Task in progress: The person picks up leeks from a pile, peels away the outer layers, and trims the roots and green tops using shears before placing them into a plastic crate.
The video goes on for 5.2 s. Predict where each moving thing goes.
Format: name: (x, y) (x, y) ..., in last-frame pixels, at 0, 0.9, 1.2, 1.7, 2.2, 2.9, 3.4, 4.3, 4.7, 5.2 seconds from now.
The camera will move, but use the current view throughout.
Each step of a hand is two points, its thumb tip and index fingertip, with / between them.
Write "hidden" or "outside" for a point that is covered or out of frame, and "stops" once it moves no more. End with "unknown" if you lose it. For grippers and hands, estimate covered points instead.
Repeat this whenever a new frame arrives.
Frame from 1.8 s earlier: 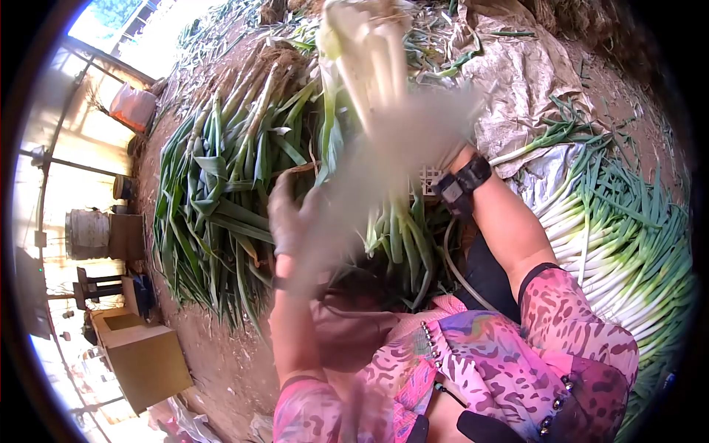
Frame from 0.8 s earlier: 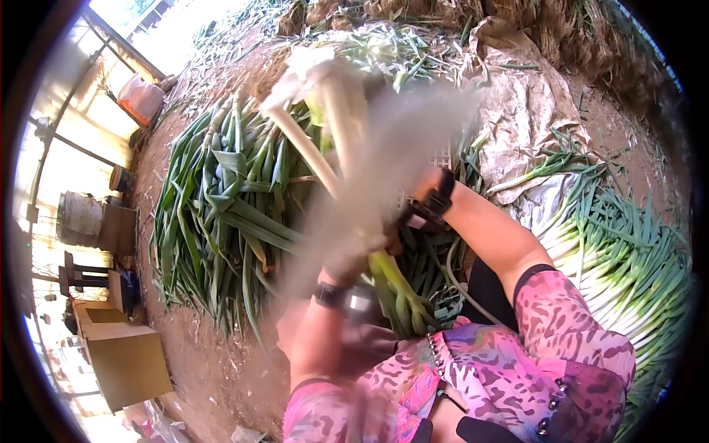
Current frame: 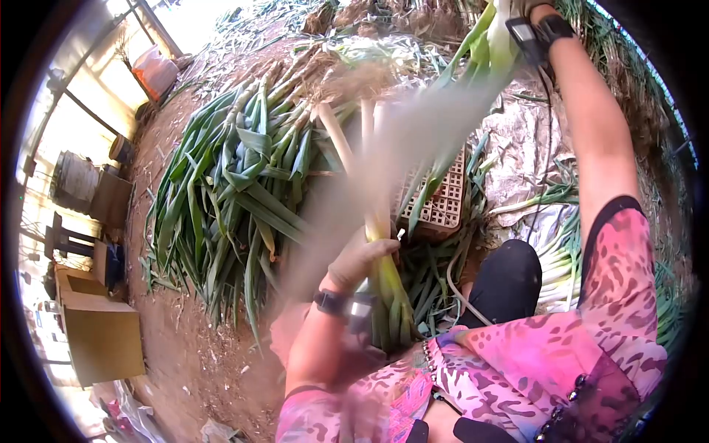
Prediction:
bunch of leeks: (379, 233) (293, 206) (285, 208) (264, 219) (256, 224) (384, 223) (452, 200) (330, 224) (439, 275) (599, 281)
left hand: (394, 242)/(394, 241) (273, 182)/(284, 182) (260, 191)/(267, 186) (230, 202)/(237, 197) (210, 219)/(219, 212) (388, 200)/(375, 182) (493, 93)/(436, 74) (345, 185)/(317, 170) (470, 257)/(457, 230) (568, 286)/(579, 261)
right hand: (445, 15)/outside (380, 234)/(364, 225) (364, 243)/(350, 230) (406, 258)/(406, 254) (392, 280)/(391, 271) (430, 223)/(378, 222) (483, 273)/(495, 250) (476, 311)/(477, 299) (527, 201)/(528, 173) (622, 255)/(625, 258)

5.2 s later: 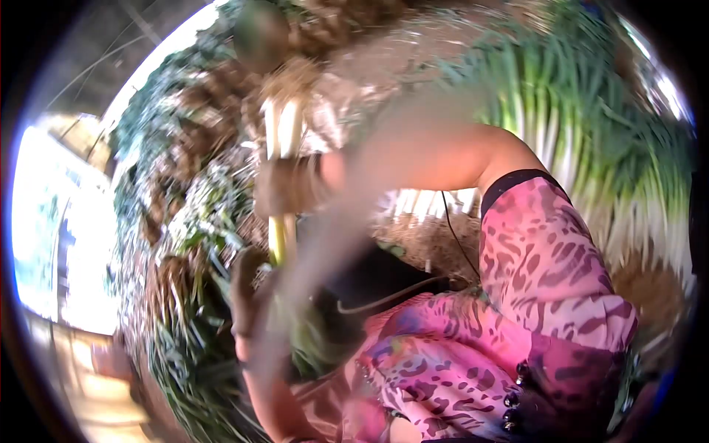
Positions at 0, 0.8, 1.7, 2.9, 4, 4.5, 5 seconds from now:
bunch of leeks: (282, 235) (544, 121) hidden hidden hidden hidden hidden
air nozzle with hose: hidden hidden hidden (207, 326) (206, 329) (206, 338) (241, 310)
left hand: (267, 274)/(254, 253) (309, 304)/(308, 294) (269, 285)/(265, 275) (215, 348)/(223, 340) (228, 342)/(229, 338) (228, 341)/(232, 332) (270, 317)/(275, 312)
right hand: (279, 189)/(282, 186) (542, 137)/(551, 138) (314, 198)/(315, 177) (280, 319)/(280, 309) (335, 322)/(335, 321) (240, 294)/(231, 289) (231, 316)/(239, 312)

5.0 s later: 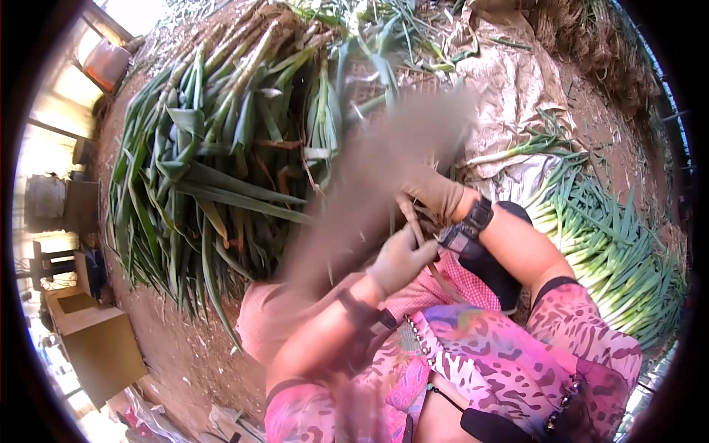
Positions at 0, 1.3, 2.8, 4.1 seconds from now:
air nozzle with hose: (399, 186) (425, 153) (411, 165) hidden
single leek: (325, 102) (351, 110) (390, 148) (391, 162)
left hand: (438, 244)/(436, 237) (328, 138)/(309, 139) (387, 174)/(388, 174) (387, 190)/(404, 196)
right hand: (383, 182)/(380, 177) (418, 168)/(424, 158) (400, 166)/(408, 159) (397, 146)/(406, 148)

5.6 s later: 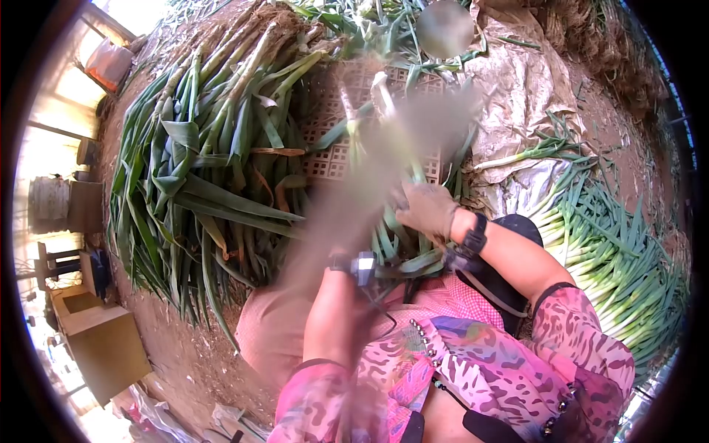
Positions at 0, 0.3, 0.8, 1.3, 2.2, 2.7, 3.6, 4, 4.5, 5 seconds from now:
air nozzle with hose: (399, 199) (401, 180) (403, 180) (399, 164) (409, 177) (394, 218) (394, 172) (394, 168) (397, 165) (405, 178)
single leek: (405, 150) (405, 150) (397, 154) (402, 161) (426, 150) stops
single leek: (361, 161) (364, 161) (380, 170) (384, 171) (401, 160) stops
single leek: hidden hidden hidden hidden (342, 138) (347, 169) (364, 184) (365, 183) (364, 176) (364, 176)
single leek: hidden hidden hidden (289, 77) (289, 77) (289, 77) (289, 77) (289, 77) (278, 96) (317, 128)
left hand: (380, 205)/(385, 202) (365, 199)/(381, 200) (390, 214)/(401, 217) (410, 222)/(411, 223) (348, 152)/(330, 157) (350, 185)/(353, 189) (364, 212)/(370, 212) (369, 212)/(377, 213) (303, 141)/(292, 136) (343, 164)/(319, 155)
right hand: (399, 211)/(407, 191) (379, 175)/(390, 163) (388, 176)/(403, 178) (397, 179)/(409, 174) (409, 201)/(418, 191) (392, 238)/(404, 226) (375, 162)/(387, 163) (380, 162)/(394, 168) (396, 180)/(408, 175) (404, 198)/(417, 189)

